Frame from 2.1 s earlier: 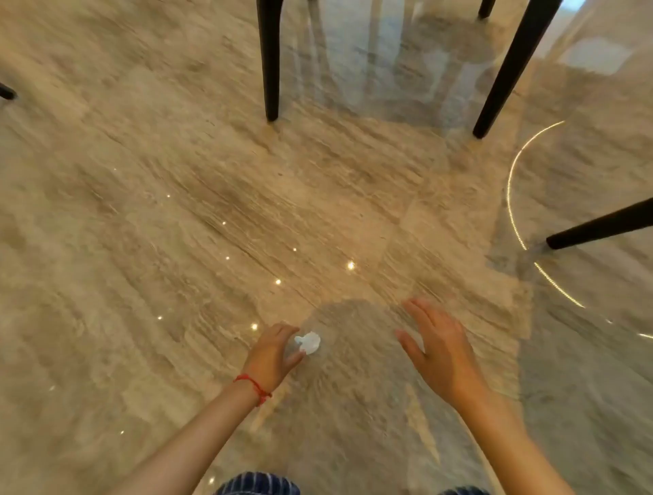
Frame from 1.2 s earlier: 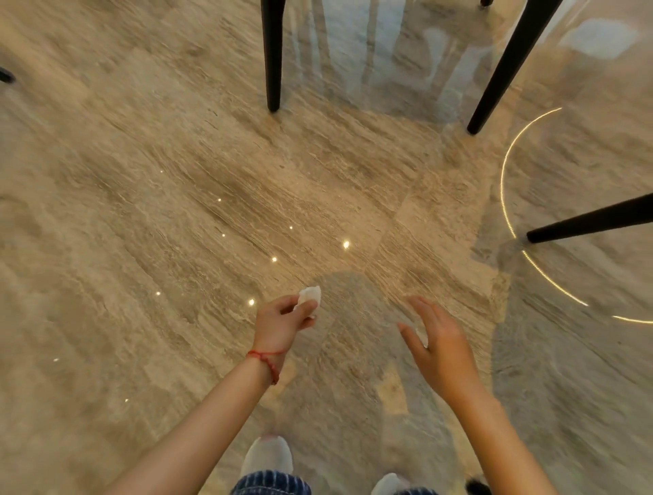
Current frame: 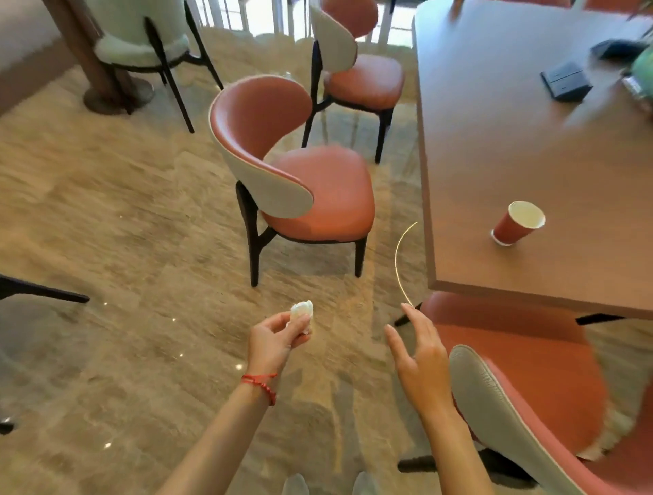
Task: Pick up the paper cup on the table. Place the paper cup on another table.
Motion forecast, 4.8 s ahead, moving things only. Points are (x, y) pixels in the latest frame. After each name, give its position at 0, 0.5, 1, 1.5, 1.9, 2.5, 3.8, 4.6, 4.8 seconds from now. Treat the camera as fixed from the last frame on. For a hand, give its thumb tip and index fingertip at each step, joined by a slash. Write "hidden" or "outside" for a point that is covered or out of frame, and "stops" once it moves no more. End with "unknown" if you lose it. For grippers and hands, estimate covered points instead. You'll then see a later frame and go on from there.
crumpled white tissue: (302, 311) (427, 244) (475, 203) (473, 193) (471, 197) (451, 184) (2, 450) outside outside
red paper cup: (517, 223) (517, 223) (517, 223) (519, 220) (513, 223) (506, 202) (100, 357) outside outside
left hand: (308, 316)/(308, 316) (430, 250)/(431, 246) (477, 209)/(479, 208) (471, 200)/(476, 198) (469, 205)/(475, 201) (451, 190)/(455, 188) (16, 444)/(17, 443) outside outside
right hand: (386, 329)/(398, 301) (507, 272)/(526, 255) (527, 235)/(556, 228) (498, 219)/(544, 223) (493, 219)/(529, 222) (493, 205)/(517, 197) (100, 388)/(91, 334) outside outside

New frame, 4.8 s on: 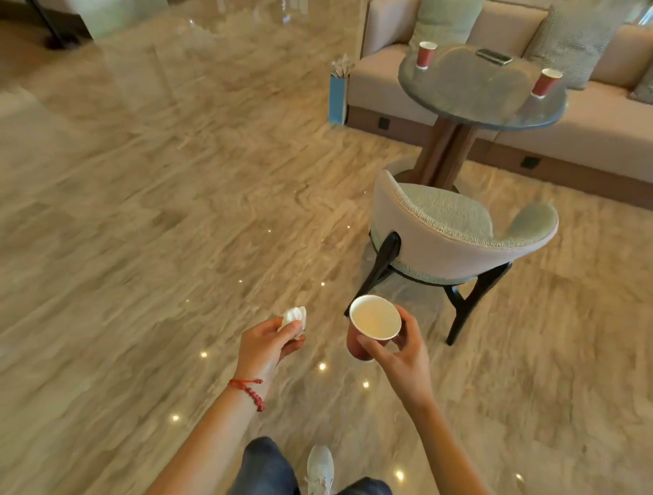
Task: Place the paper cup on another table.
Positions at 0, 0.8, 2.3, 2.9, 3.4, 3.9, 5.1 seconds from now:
crumpled white tissue: (296, 317) (304, 135) (344, 28) (383, 23) (406, 29) (422, 35) (420, 42)
red paper cup: (372, 326) (349, 137) (368, 35) (394, 27) (404, 28) (425, 31) (423, 60)
left hand: (299, 323)/(300, 324) (306, 140)/(307, 136) (344, 31)/(345, 28) (383, 22)/(383, 25) (405, 29)/(406, 31) (420, 36)/(421, 35) (419, 43)/(420, 42)
right hand: (357, 341)/(383, 308) (339, 145)/(356, 131) (361, 38)/(375, 34) (386, 30)/(402, 27) (398, 32)/(411, 29) (419, 35)/(432, 31) (413, 61)/(428, 64)

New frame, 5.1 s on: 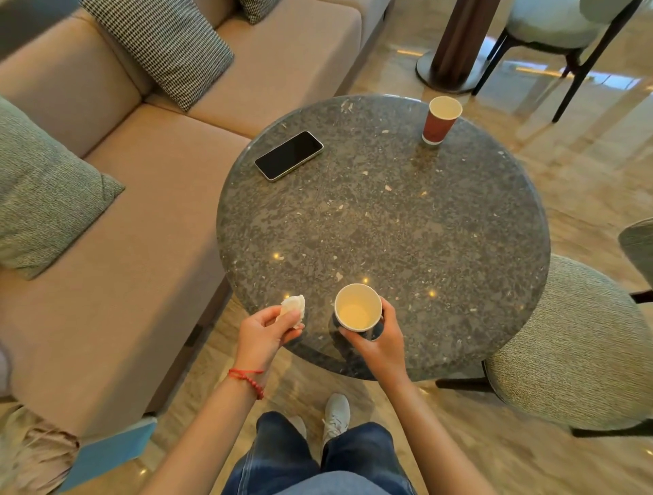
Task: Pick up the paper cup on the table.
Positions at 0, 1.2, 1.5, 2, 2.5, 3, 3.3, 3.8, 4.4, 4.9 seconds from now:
crumpled white tissue: (294, 307) (438, 433) outside outside outside outside outside outside outside outside
red paper cup: (358, 308) outside outside outside outside outside hidden outside outside outside
red paper cup: (358, 329) outside outside outside outside outside hidden outside outside outside
left hand: (298, 311)/(297, 306) (436, 439)/(439, 443) outside outside outside outside outside outside outside outside
right hand: (338, 330)/(368, 297) outside outside outside outside outside unknown

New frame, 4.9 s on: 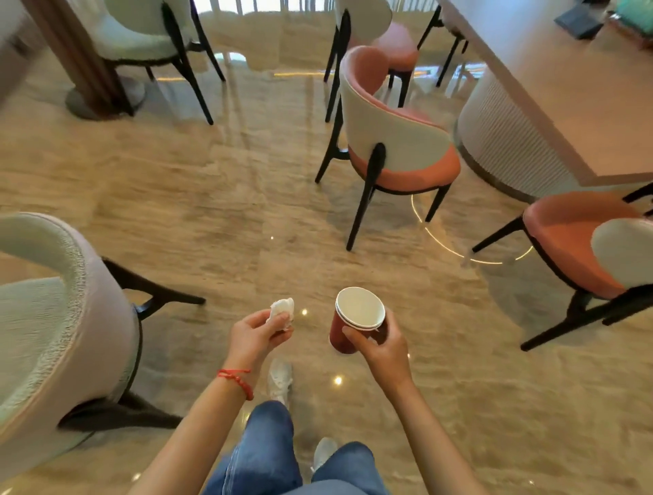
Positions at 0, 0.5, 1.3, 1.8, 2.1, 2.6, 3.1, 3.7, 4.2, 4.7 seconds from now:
crumpled white tissue: (283, 310) (232, 180) (215, 82) (148, 56) (89, 59) outside outside outside outside outside
red paper cup: (359, 309) (298, 173) (266, 62) (188, 32) (126, 34) (22, 33) outside outside outside outside
red paper cup: (348, 335) (288, 191) (263, 77) (191, 45) (134, 48) (37, 44) outside outside outside outside
left hand: (286, 314)/(287, 310) (236, 181)/(237, 181) (218, 83)/(218, 82) (151, 53)/(151, 57) (92, 56)/(92, 60) (2, 56)/outside outside outside outside outside
right hand: (342, 331)/(363, 304) (284, 187)/(301, 169) (259, 72)/(266, 62) (187, 44)/(188, 30) (131, 46)/(126, 35) (33, 42)/(21, 34) outside outside outside outside

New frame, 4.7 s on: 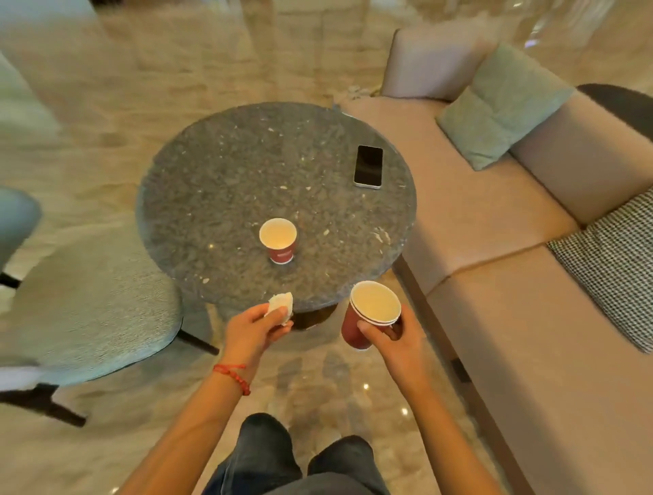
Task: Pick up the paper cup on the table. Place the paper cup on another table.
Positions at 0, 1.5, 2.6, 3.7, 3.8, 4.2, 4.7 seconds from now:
crumpled white tissue: (281, 305) (217, 249) (178, 260) outside outside outside outside
red paper cup: (374, 304) (277, 230) (234, 213) outside outside outside hidden
red paper cup: (360, 330) hidden (245, 226) outside outside outside outside
red paper cup: (279, 241) (279, 241) (244, 239) outside outside outside outside
left hand: (285, 309)/(285, 302) (222, 253)/(223, 250) (185, 260)/(186, 257) outside outside outside outside
right hand: (358, 325)/(379, 294) (265, 254)/(281, 213) (233, 239)/(234, 205) outside outside outside unknown

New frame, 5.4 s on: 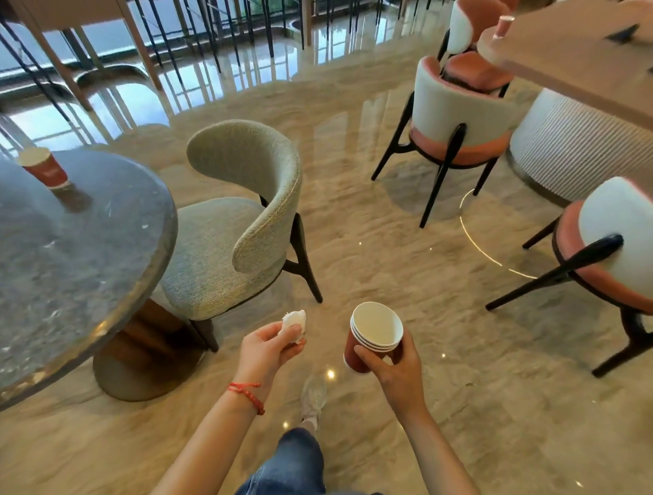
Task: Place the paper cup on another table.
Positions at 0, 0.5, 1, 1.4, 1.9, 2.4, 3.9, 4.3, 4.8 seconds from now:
crumpled white tissue: (295, 322) (331, 208) (389, 144) (388, 116) (344, 74) (308, 50) (198, 28) (173, 40) (94, 55)
red paper cup: (377, 326) (398, 203) (438, 136) (432, 104) (384, 57) (340, 33) (200, 8) (168, 22) (91, 31)
red paper cup: (370, 348) (391, 218) (435, 147) (430, 113) (383, 64) (342, 40) (208, 13) (178, 25) (103, 35)
red paper cup: (358, 357) (381, 225) (427, 154) (424, 120) (379, 71) (340, 49) (212, 21) (183, 32) (111, 43)
left hand: (298, 326)/(298, 321) (334, 212)/(335, 210) (391, 148)/(392, 145) (390, 119)/(391, 117) (345, 76)/(346, 74) (310, 52)/(311, 51) (199, 28)/(198, 28) (174, 40)/(173, 39) (95, 53)/(95, 56)
right hand: (352, 352)/(376, 322) (379, 217)/(398, 203) (424, 147)/(437, 136) (421, 114)/(431, 105) (376, 64)/(383, 58) (337, 45)/(339, 32) (210, 14)/(199, 11) (181, 25)/(167, 26) (107, 36)/(90, 34)

